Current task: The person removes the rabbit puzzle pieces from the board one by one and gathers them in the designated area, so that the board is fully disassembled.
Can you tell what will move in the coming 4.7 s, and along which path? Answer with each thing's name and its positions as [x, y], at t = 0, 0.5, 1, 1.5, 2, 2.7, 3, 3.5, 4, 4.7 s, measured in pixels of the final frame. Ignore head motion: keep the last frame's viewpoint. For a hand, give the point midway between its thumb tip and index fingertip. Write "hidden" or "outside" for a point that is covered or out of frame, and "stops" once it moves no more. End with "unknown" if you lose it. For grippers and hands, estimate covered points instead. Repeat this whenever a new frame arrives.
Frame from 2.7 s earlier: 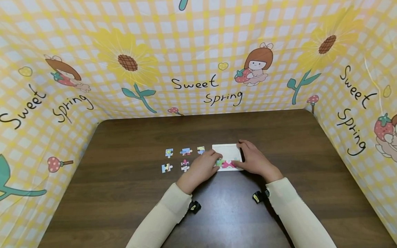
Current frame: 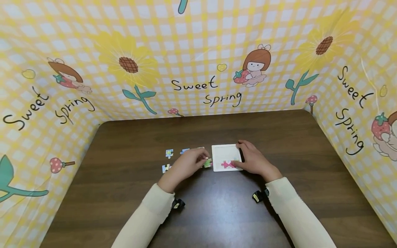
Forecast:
green puzzle piece with pink right corner: [207, 163] [175, 177] [168, 181] stops
left hand: [201, 159] [169, 171] [162, 176] [161, 175] [166, 172] [196, 161] [211, 158] [222, 160] [221, 162] [220, 164]

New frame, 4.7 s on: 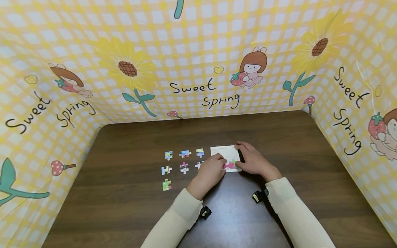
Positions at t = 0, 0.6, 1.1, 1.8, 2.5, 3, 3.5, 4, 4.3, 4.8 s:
pink puzzle piece: [227, 165] [227, 165] [227, 165] [226, 165] [225, 165] [206, 165] [189, 174] [184, 179] stops
left hand: [219, 165] [218, 166] [218, 166] [216, 162] [215, 162] [196, 162] [179, 172] [175, 178] stops

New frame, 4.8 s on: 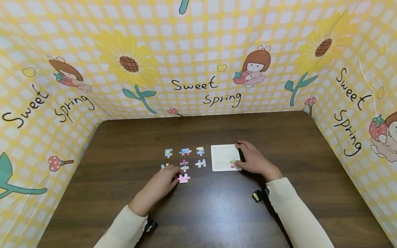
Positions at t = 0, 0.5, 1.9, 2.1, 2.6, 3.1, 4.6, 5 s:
left hand: [175, 176] [180, 174] [230, 162] [229, 161] [229, 163] [229, 162] [226, 158] [225, 157]

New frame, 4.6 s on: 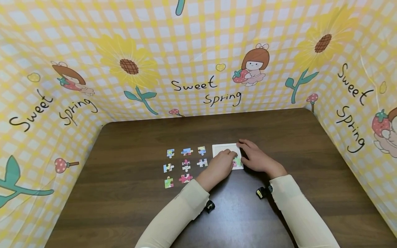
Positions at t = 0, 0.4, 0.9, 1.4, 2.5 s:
green puzzle piece with pink left corner: [237, 162] [236, 161] [234, 161] [221, 161] [204, 176]
left hand: [227, 157] [226, 156] [225, 156] [213, 157] [195, 172]

